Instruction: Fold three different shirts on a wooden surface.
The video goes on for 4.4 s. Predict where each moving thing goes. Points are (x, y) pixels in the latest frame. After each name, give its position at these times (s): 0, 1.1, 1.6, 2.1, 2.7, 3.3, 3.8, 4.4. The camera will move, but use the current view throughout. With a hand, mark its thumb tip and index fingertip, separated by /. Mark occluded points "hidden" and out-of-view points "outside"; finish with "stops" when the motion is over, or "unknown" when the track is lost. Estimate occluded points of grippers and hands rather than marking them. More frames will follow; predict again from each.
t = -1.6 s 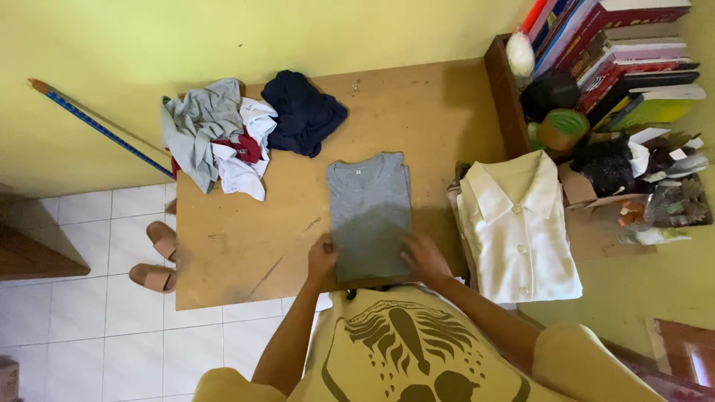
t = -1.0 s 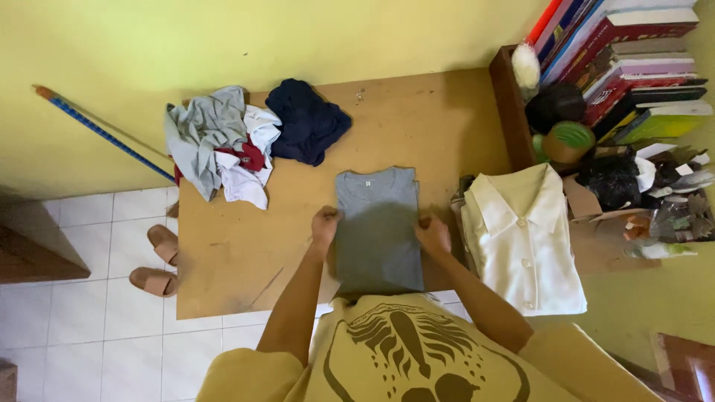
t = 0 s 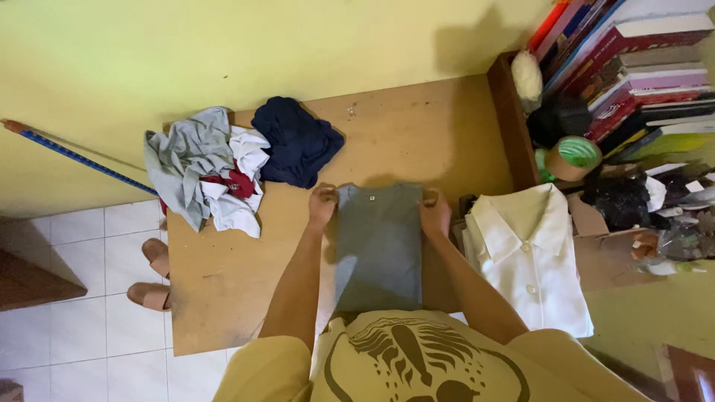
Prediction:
grey folded t-shirt: (379, 248) (372, 267) (377, 274) (420, 264) (537, 285) (526, 269) (542, 267) (542, 267)
left hand: (335, 197)/(333, 191) (347, 267)/(344, 247) (351, 280)/(345, 247) (386, 275)/(371, 235) (495, 299)/(485, 247) (486, 277)/(468, 241) (518, 279)/(517, 242) (531, 292)/(547, 260)
right hand: (418, 203)/(429, 189) (390, 277)/(399, 249) (399, 277)/(399, 246) (446, 273)/(443, 238) (574, 304)/(578, 254) (576, 285)/(575, 284) (562, 310)/(586, 298) (580, 323)/(608, 327)

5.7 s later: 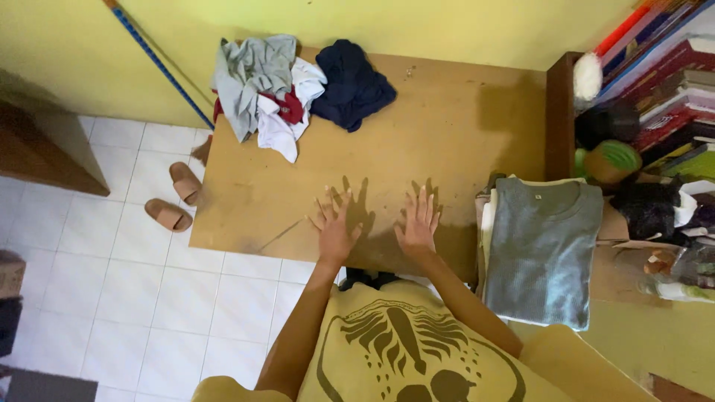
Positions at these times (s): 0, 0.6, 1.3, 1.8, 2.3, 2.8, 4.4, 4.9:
navy blue t-shirt: (351, 85) (351, 85) (352, 81) (391, 75) (422, 173) (404, 195) (506, 67) (455, 141)
left hand: (361, 225)/(347, 189) (375, 206)/(363, 165) (357, 134)/(349, 102) (367, 87)/(359, 74) (394, 122)/(370, 137) (348, 178)/(340, 166) outside outside
right hand: (395, 226)/(408, 193) (399, 206)/(406, 176) (367, 129)/(368, 116) (441, 82)/(436, 69) (518, 102)/(520, 101) (498, 152)/(490, 153) outside (566, 254)/(548, 236)

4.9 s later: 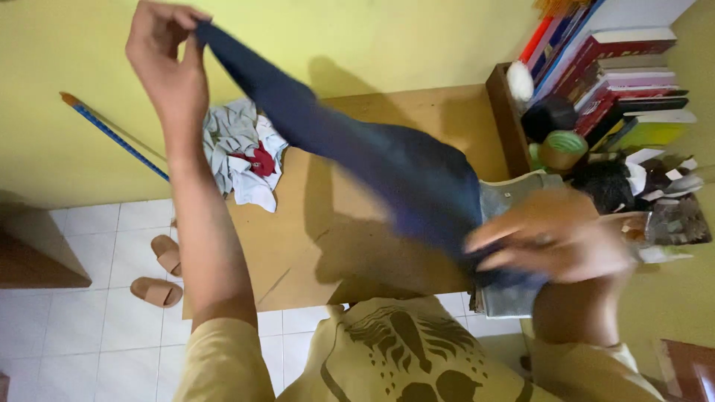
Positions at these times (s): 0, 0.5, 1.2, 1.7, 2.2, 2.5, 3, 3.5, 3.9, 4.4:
navy blue t-shirt: (385, 168) (324, 194) (318, 212) (314, 211) (319, 225) (315, 228) (330, 237) (342, 230) (351, 213) (345, 199)
left hand: (198, 33)/(185, 20) (226, 180)/(209, 165) (313, 302)/(297, 254) (347, 270)/(322, 233) (328, 275)/(320, 255) (265, 191)/(253, 173) (300, 187)/(302, 166) (268, 174)/(271, 167) (258, 127)/(261, 123) (314, 200)/(302, 171)
right hand: (499, 251)/(480, 238) (319, 271)/(306, 254) (408, 278)/(409, 260) (355, 249)/(349, 224) (396, 247)/(398, 231) (374, 182)/(382, 161) (373, 195)/(367, 188) (389, 177)/(394, 169) (418, 146)/(423, 135) (404, 193)/(412, 161)

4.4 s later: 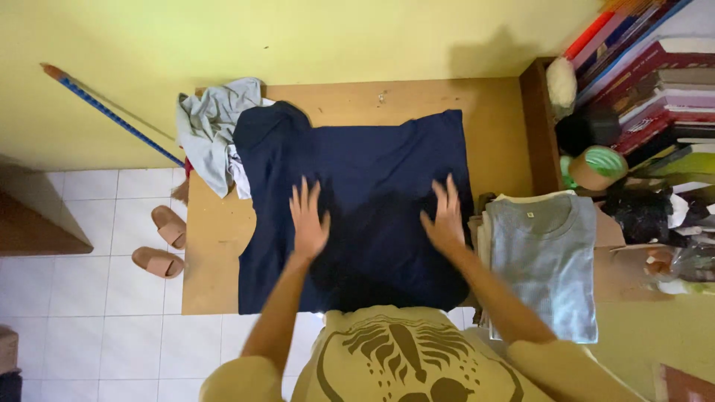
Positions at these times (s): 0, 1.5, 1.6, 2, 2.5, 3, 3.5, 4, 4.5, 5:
navy blue t-shirt: (360, 214) (366, 215) (367, 215) (361, 213) (362, 217) (359, 222) (358, 193) (359, 190) (350, 216) (357, 207)
left hand: (326, 213)/(315, 182) (238, 301)/(213, 316) (252, 305)/(228, 316) (266, 307)/(253, 303) (260, 332)/(258, 337) (221, 314)/(235, 309) (217, 218)/(226, 205) (290, 258)/(263, 239) (285, 295)/(239, 268) (256, 265)/(231, 258)
right hand: (423, 213)/(436, 181) (477, 297)/(488, 302) (476, 300)/(491, 304) (481, 314)/(483, 326) (483, 325)/(481, 332) (497, 309)/(500, 304) (486, 236)/(486, 225) (422, 269)/(421, 245) (447, 294)/(457, 271) (438, 259)/(452, 237)

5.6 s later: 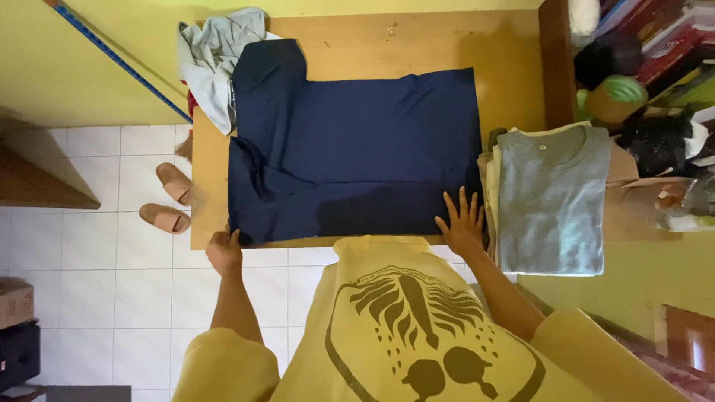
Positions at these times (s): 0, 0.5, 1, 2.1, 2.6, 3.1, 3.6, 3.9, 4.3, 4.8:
navy blue t-shirt: (357, 156) (360, 156) (359, 161) (356, 160) (352, 160) (352, 160) (359, 175) (354, 166) (354, 170) (355, 172)
left hand: (238, 229)/(230, 236) (232, 203)/(227, 185) (247, 167)/(250, 164) (228, 226)/(223, 229) (274, 218)/(251, 202) (281, 212)/(255, 193) (237, 157)/(240, 138) (227, 151)/(224, 139) (219, 212)/(226, 205) (257, 155)/(240, 147)
right hand: (436, 218)/(446, 191) (449, 204)/(450, 180) (471, 199)/(473, 192) (458, 222)/(472, 199) (472, 225)/(476, 203) (406, 201)/(403, 178) (285, 201)/(271, 185) (298, 158)/(294, 153) (307, 189)/(297, 190) (366, 150)/(356, 133)

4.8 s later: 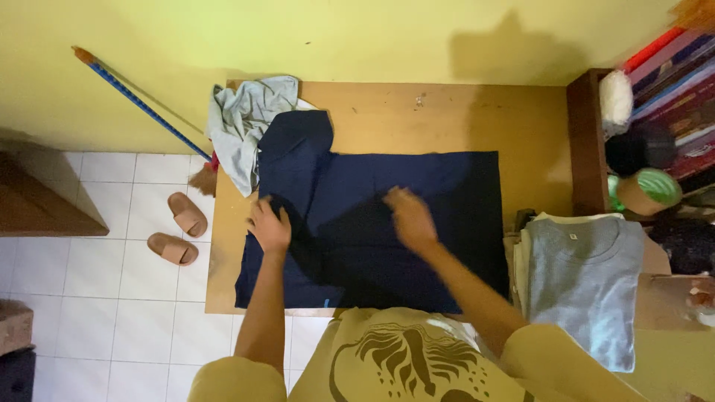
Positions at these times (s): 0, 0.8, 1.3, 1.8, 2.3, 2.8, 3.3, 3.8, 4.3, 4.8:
navy blue t-shirt: (374, 229) (374, 229) (387, 227) (383, 234) (377, 255) (375, 257) (373, 250) (365, 249) (370, 242) (369, 249)
left hand: (283, 208)/(267, 200) (301, 145)/(303, 121) (305, 125)/(288, 106) (271, 143)/(268, 136) (249, 242)/(254, 233) (249, 288)/(259, 282) (262, 224)/(246, 221) (245, 222)/(233, 223) (258, 262)/(243, 256) (274, 306)/(260, 300)
right hand: (396, 215)/(387, 198) (496, 158)/(494, 136) (493, 152)/(496, 147) (513, 178)/(516, 171) (519, 236)/(511, 227) (509, 274)/(504, 267) (450, 258)/(454, 234) (438, 254)/(454, 228) (433, 245)/(449, 220) (307, 315)/(291, 296)

